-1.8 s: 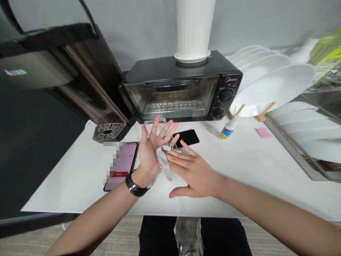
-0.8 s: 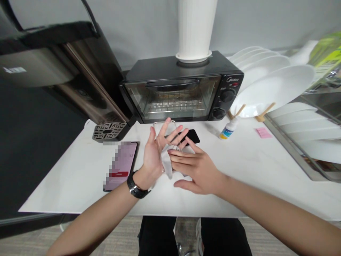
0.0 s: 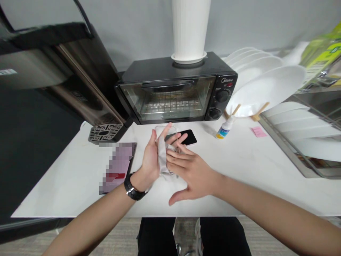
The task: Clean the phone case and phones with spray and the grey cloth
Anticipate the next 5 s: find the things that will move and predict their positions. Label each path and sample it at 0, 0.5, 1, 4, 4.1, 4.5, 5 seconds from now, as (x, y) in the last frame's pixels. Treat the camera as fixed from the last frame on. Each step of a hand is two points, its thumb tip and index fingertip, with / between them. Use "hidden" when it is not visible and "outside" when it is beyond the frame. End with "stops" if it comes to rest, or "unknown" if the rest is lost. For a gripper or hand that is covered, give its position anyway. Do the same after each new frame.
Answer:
clear phone case: (166, 144) (168, 145) (175, 152) (203, 153) (204, 151) (206, 154) (201, 158)
grey cleaning cloth: (163, 154) (163, 153) (174, 141) (186, 163) (186, 163) (200, 161) (205, 162)
left hand: (159, 129)/(174, 125) (159, 125)/(175, 122) (167, 130)/(182, 126) (197, 167)/(193, 171) (197, 168)/(191, 172) (191, 165)/(193, 174) (195, 165)/(197, 171)
right hand: (165, 195)/(161, 162) (166, 182)/(160, 164) (171, 161)/(169, 141) (185, 190)/(178, 163) (187, 188)/(179, 164) (190, 186)/(195, 155) (195, 178)/(203, 148)

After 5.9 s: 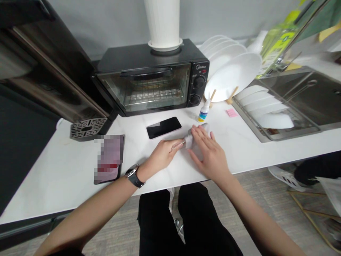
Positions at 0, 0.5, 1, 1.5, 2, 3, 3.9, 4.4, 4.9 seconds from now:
clear phone case: (186, 140) (190, 137) (190, 137) (192, 140) (192, 140) (188, 140) (186, 143) (179, 136) (159, 132)
grey cleaning cloth: (192, 141) (182, 145) (179, 143) (177, 143) (181, 143) (187, 138) (199, 138) (191, 133) (162, 129)
left hand: (181, 146)/(185, 149) (176, 148)/(184, 153) (174, 149)/(182, 153) (176, 148)/(179, 156) (173, 151)/(181, 154) (177, 148)/(181, 153) (184, 145)/(188, 147) (179, 139)/(180, 134) (169, 136)/(167, 131)
right hand: (190, 150)/(192, 126) (183, 156)/(180, 135) (173, 166)/(175, 140) (173, 169)/(169, 144) (171, 167)/(170, 142) (180, 159)/(180, 134) (198, 147)/(193, 126) (198, 132)/(189, 126) (169, 128)/(158, 123)

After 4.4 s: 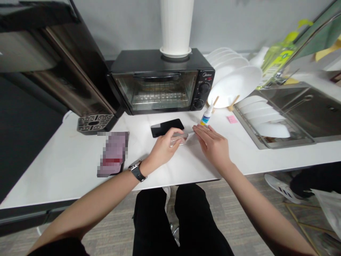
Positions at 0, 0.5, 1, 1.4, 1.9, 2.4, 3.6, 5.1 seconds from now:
clear phone case: (182, 137) (163, 131) (168, 129) (173, 135) (174, 144) (173, 147) (176, 149) (176, 149)
grey cleaning cloth: (193, 134) (167, 127) (175, 122) (177, 114) (180, 128) (180, 130) (172, 127) (172, 125)
left hand: (182, 139)/(183, 134) (173, 135)/(171, 130) (175, 130)/(176, 118) (177, 133)/(183, 121) (178, 134)/(185, 141) (171, 129)/(188, 143) (173, 131)/(188, 143) (176, 129)/(187, 142)
right hand: (200, 134)/(192, 127) (173, 127)/(164, 122) (178, 121)/(182, 135) (183, 120)/(176, 112) (180, 122)/(176, 122) (177, 122)/(180, 126) (178, 123)/(172, 123) (179, 122)/(171, 123)

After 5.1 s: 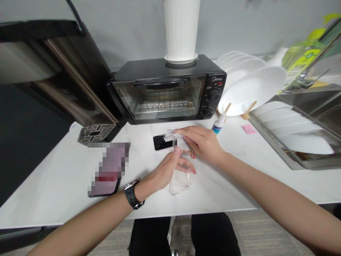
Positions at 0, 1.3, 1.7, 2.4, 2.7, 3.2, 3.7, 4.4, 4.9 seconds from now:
grey cleaning cloth: (176, 138) (189, 146) (181, 141) (189, 145) (179, 142) (189, 146) (190, 146) (185, 142) (180, 142)
right hand: (185, 135)/(175, 135) (180, 136)/(193, 141) (183, 135)/(179, 136) (180, 136)/(190, 141) (181, 136)/(179, 138) (179, 137)/(190, 143) (180, 135)/(190, 142) (180, 135)/(181, 140) (180, 136)/(180, 140)

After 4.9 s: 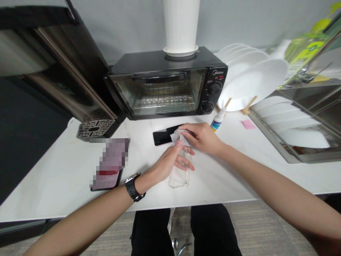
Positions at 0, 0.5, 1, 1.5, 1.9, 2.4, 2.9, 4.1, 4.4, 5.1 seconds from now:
grey cleaning cloth: (180, 137) (176, 135) (184, 138) (185, 138) (185, 137) (182, 137) (186, 137) (182, 135) (182, 136) (187, 138)
right hand: (180, 131)/(180, 135) (181, 131)/(174, 133) (179, 131)/(182, 136) (179, 131)/(189, 138) (180, 130)/(182, 136) (179, 131)/(182, 136) (178, 132)/(181, 135) (181, 128)/(177, 128) (177, 132)/(178, 130) (179, 130)/(190, 139)

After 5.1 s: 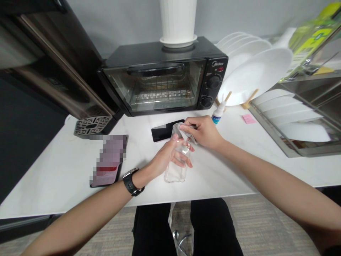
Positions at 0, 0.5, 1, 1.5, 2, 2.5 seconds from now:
grey cleaning cloth: (185, 134) (182, 131) (179, 131) (182, 133) (183, 132) (175, 127)
left hand: (181, 129)/(192, 149) (175, 127)/(190, 146) (180, 130)/(190, 141) (183, 131)/(193, 152) (178, 128)/(191, 148) (176, 127)/(191, 147)
right hand: (177, 125)/(189, 134) (181, 124)/(174, 123) (176, 129)/(177, 131) (177, 127)/(186, 133) (177, 126)/(182, 133) (177, 126)/(177, 130)

